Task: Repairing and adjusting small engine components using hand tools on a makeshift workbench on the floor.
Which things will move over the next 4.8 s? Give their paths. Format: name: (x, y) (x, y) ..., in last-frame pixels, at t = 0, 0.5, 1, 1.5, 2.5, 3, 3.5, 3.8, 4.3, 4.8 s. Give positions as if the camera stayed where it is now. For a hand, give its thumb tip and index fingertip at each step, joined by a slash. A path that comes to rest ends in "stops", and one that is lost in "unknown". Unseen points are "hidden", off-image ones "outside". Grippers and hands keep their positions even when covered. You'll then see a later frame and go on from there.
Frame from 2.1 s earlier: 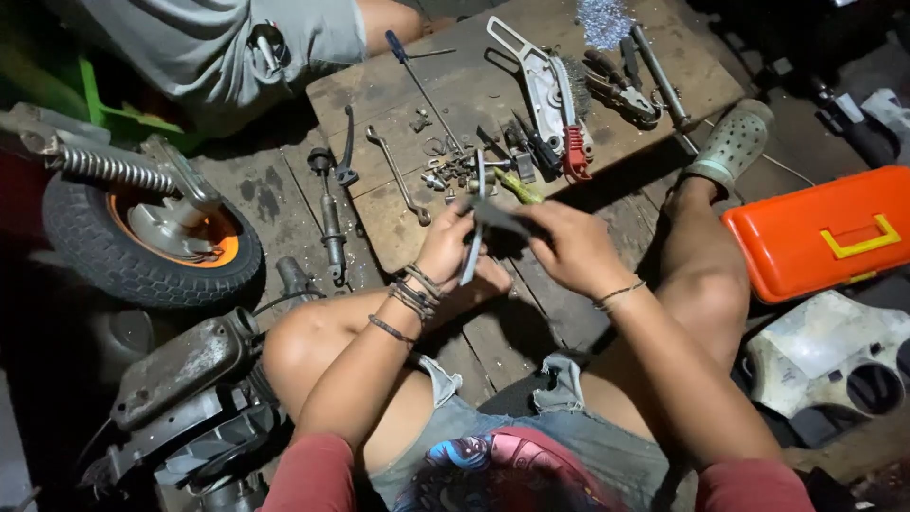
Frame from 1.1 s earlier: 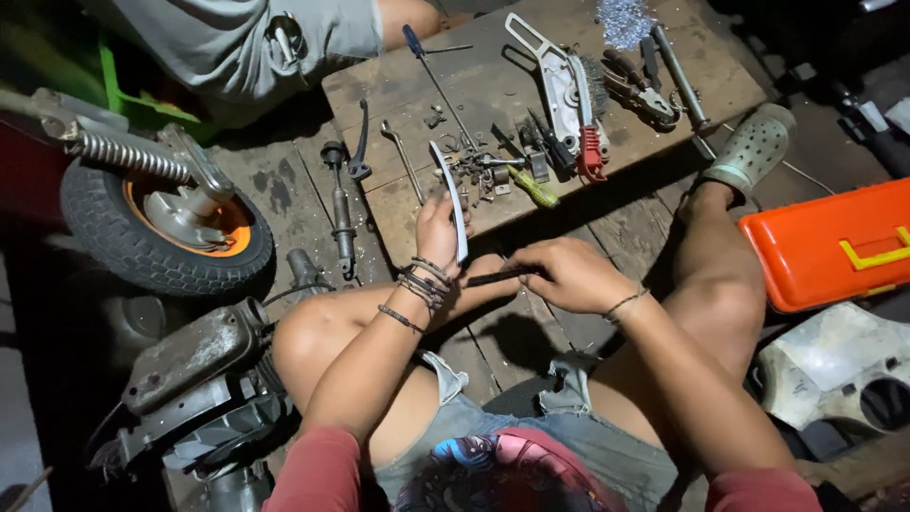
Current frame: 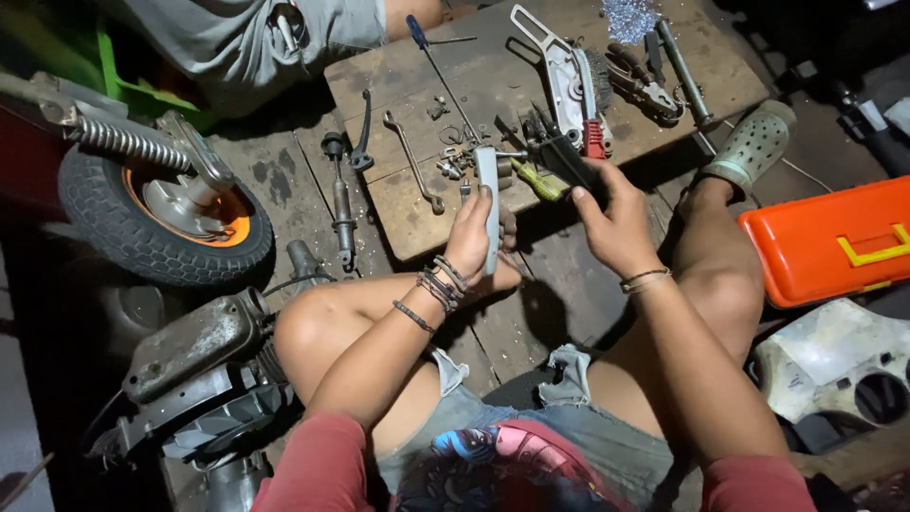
curved grey metal strip: (489, 208) (486, 224) (474, 218) (464, 208) (457, 218) (482, 232) (503, 257) (483, 241) (499, 255) (503, 261)
dark folded sandpaper: (569, 162) (512, 226) (510, 227) (505, 237) (529, 210) (501, 224) (499, 214) (490, 224) (494, 210) (500, 208)
left hand: (485, 189)/(498, 202) (477, 196)/(484, 206) (464, 193)/(472, 204) (453, 180)/(456, 185) (430, 164)/(452, 175) (452, 194)/(478, 200) (479, 210)/(505, 222) (464, 203)/(485, 200) (475, 220)/(503, 227) (481, 219)/(500, 222)
right hand: (583, 192)/(576, 165) (544, 241)/(527, 224) (545, 238)/(521, 221) (552, 252)/(530, 237) (554, 225)/(541, 208) (524, 252)/(512, 218) (514, 235)/(511, 213) (506, 251)/(502, 224) (509, 236)/(507, 214) (509, 232)/(508, 213)

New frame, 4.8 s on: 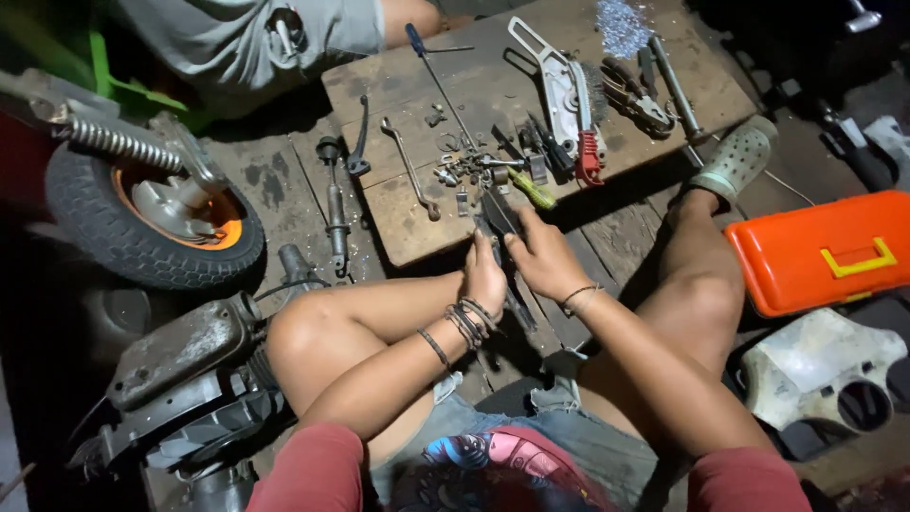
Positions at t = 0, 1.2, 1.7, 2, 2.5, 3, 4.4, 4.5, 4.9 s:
curved grey metal strip: (500, 267) (472, 246) (498, 256) (475, 242) (484, 250) (502, 263) (468, 233) (458, 215) (496, 263)
dark folded sandpaper: (500, 215) (483, 235) (499, 221) (487, 234) (495, 228) (501, 219) (492, 221) (489, 230) (497, 218)
left hand: (481, 226)/(498, 229) (450, 207)/(470, 207) (478, 225)/(505, 225) (451, 210)/(469, 209) (469, 219)/(496, 218) (482, 225)/(503, 223) (446, 196)/(454, 184) (429, 181)/(431, 175) (475, 212)/(504, 214)
right hand: (509, 239)/(507, 220) (498, 261)/(493, 238) (507, 249)/(507, 228) (500, 260)/(495, 237) (506, 255)/(504, 230) (514, 243)/(513, 222) (508, 247)/(502, 208) (504, 254)/(497, 217) (511, 242)/(511, 200)

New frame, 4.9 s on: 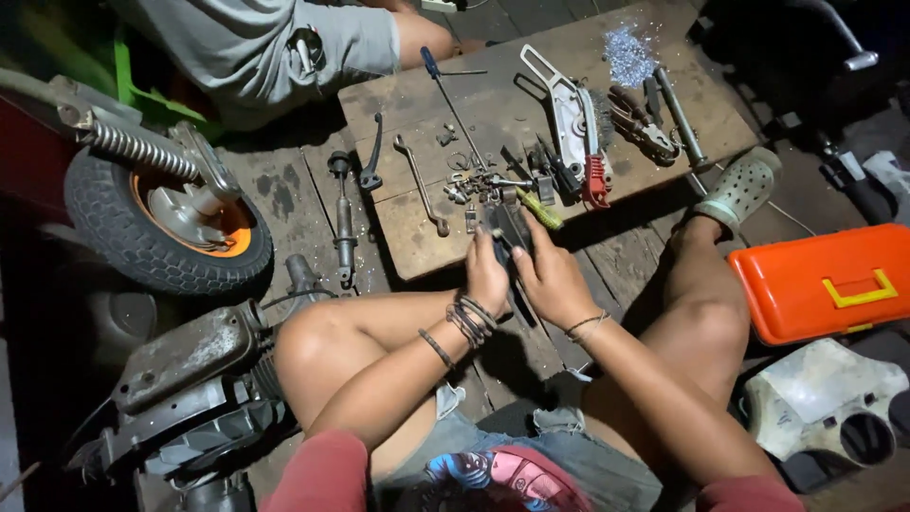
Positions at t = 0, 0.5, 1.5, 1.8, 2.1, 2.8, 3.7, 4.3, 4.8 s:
curved grey metal strip: (506, 273) (503, 266) (491, 256) (489, 245) (480, 240) (490, 250) (481, 241) (476, 239) (485, 232)
dark folded sandpaper: (509, 229) (506, 231) (500, 233) (504, 232) (495, 237) (503, 234) (497, 265) (496, 260) (502, 245)
left hand: (487, 223)/(515, 225) (483, 227)/(504, 224) (479, 226)/(495, 221) (471, 220)/(496, 217) (463, 208)/(483, 204) (472, 227)/(467, 212) (475, 239)/(487, 223) (465, 232)/(488, 220) (470, 235)/(486, 203)
right hand: (522, 253)/(523, 212) (515, 257)/(516, 222) (506, 255)/(506, 226) (510, 256)/(514, 225) (508, 263)/(504, 230) (508, 249)/(502, 245) (501, 283)/(496, 269) (505, 277)/(496, 265) (516, 257)/(501, 245)

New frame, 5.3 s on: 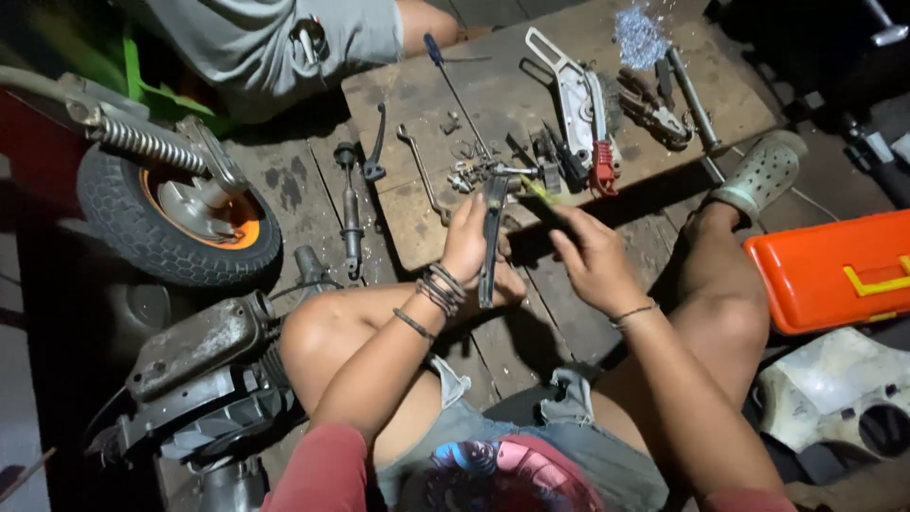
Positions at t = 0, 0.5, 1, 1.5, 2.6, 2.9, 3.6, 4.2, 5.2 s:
curved grey metal strip: (491, 239) (499, 253) (503, 249) (502, 257) (514, 264) (508, 274) (504, 271) (513, 245) (512, 260)
dark folded sandpaper: (547, 210) (539, 202) (557, 204) (543, 192) (568, 175) (532, 213) (539, 200) (552, 213) (548, 233)
left hand: (475, 197)/(495, 208) (495, 206)/(509, 213) (500, 211)/(514, 216) (502, 211)/(516, 217) (518, 221)/(535, 237) (510, 227)/(527, 246) (510, 221)/(517, 221) (516, 237)/(519, 216) (524, 260)/(522, 246)
right hand: (557, 235)/(549, 211) (555, 219)/(545, 197) (582, 223)/(566, 194) (565, 230)/(554, 202) (583, 201)/(584, 188) (546, 231)/(546, 213) (563, 221)/(560, 183) (533, 238)/(550, 222) (546, 250)/(546, 242)

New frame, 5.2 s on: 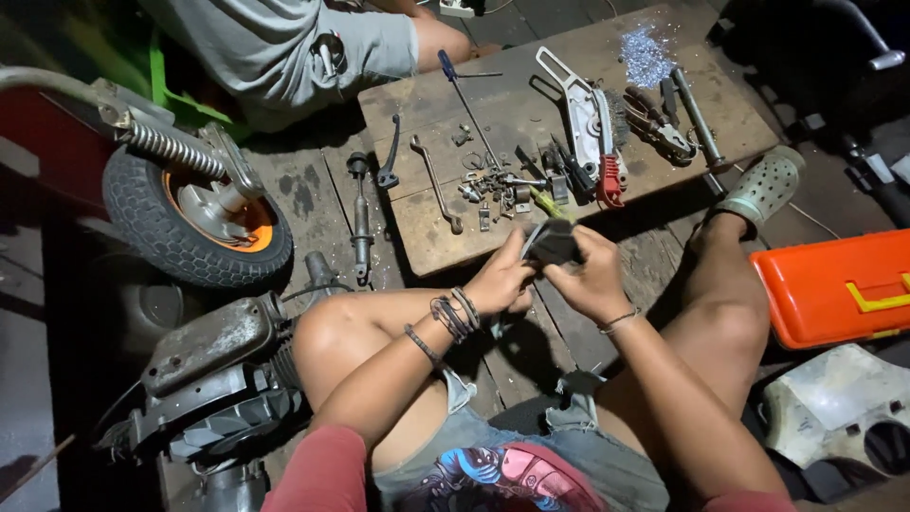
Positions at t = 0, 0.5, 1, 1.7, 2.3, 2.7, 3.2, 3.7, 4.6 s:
curved grey metal strip: (519, 270) (496, 242) (490, 237) (454, 217) (460, 221) (468, 224) (471, 230) (460, 221) (464, 224)
dark folded sandpaper: (555, 243) (573, 213) (594, 188) (585, 154) (535, 156) (531, 155) (531, 155) (531, 155) (553, 122)
left hand: (530, 271)/(529, 257) (489, 212)/(493, 219) (479, 195)/(496, 207) (427, 187)/(460, 184) (433, 187)/(468, 194) (443, 190)/(473, 205) (454, 189)/(471, 203) (436, 183)/(463, 195) (446, 193)/(465, 200)
right hand: (552, 260)/(553, 253) (554, 231)/(570, 220) (595, 213)/(606, 203) (582, 186)/(596, 171) (551, 179)/(560, 146) (547, 198)/(555, 173) (532, 222)/(543, 203) (563, 192)/(572, 187) (568, 166)/(569, 143)

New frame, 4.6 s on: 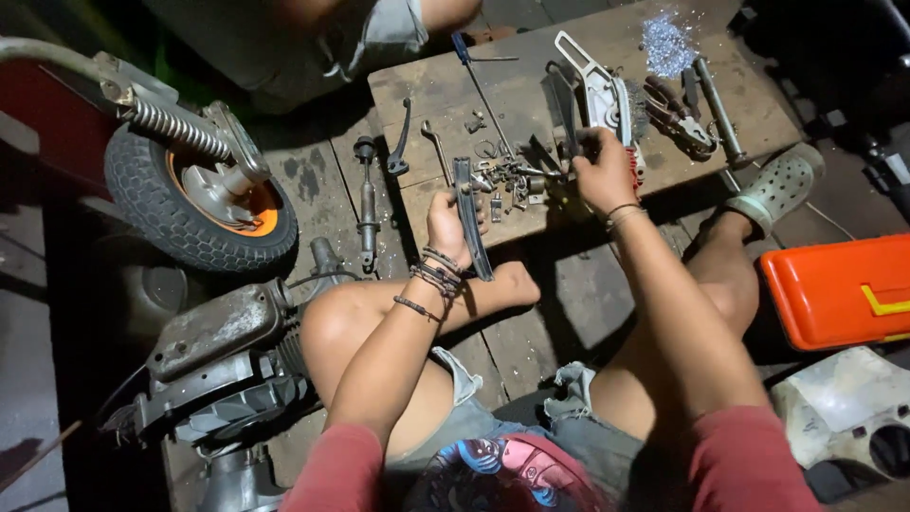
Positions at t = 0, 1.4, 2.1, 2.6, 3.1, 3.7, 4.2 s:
curved grey metal strip: (469, 218) (497, 247) (481, 224) (466, 218) (479, 227) stops
dark folded sandpaper: (564, 114) (500, 212) (514, 210) (517, 210) (512, 211) (531, 204) (534, 215)
left hand: (451, 185)/(471, 192) (493, 219)/(499, 222) (470, 200)/(476, 211) (458, 189)/(470, 205) (472, 200)/(477, 212) (458, 187)/(472, 201) (464, 195)/(475, 209)
right hand: (578, 159)/(580, 135) (534, 240)/(529, 226) (552, 238)/(545, 224) (558, 241)/(547, 225) (554, 241)/(547, 223) (572, 235)/(565, 220) (574, 245)/(569, 229)

